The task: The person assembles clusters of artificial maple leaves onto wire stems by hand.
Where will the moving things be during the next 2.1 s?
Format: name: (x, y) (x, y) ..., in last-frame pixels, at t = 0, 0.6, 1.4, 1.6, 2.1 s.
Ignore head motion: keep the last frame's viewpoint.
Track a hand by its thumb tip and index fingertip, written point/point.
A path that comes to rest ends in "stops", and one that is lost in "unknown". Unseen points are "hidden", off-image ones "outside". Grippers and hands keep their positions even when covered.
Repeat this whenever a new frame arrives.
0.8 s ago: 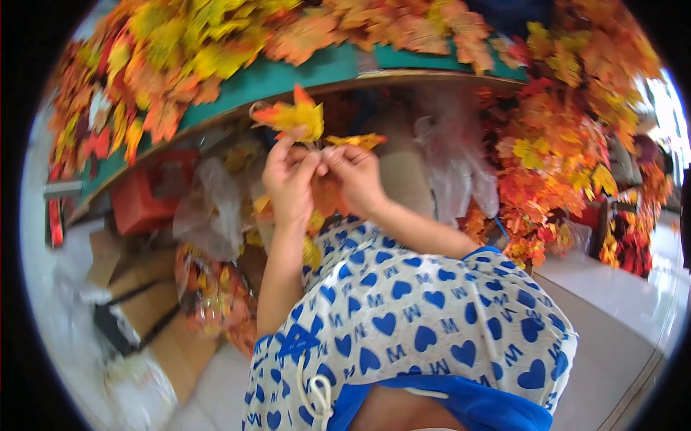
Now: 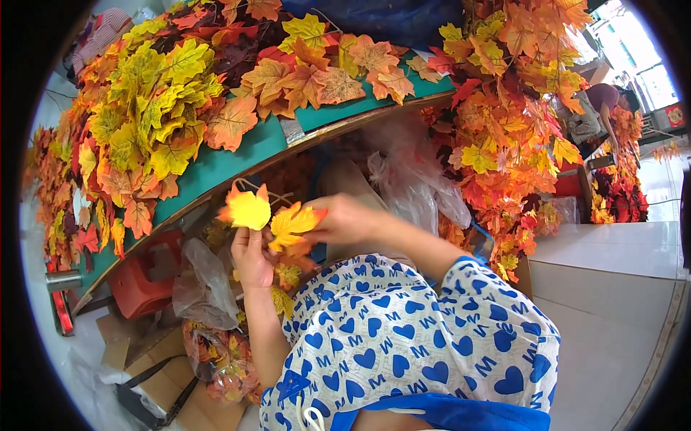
artificial maple leaf sprig on wire stem: (270, 224) (269, 251) (276, 245) stops
left hand: (253, 221)/(260, 217) (256, 238)/(250, 230) (277, 225)/(276, 222) (277, 225)/(275, 223) (280, 224)/(275, 217)
right hand: (307, 237)/(298, 224) (438, 65)/(434, 60) (279, 218)/(278, 213) (280, 210)/(277, 215) (284, 203)/(278, 216)

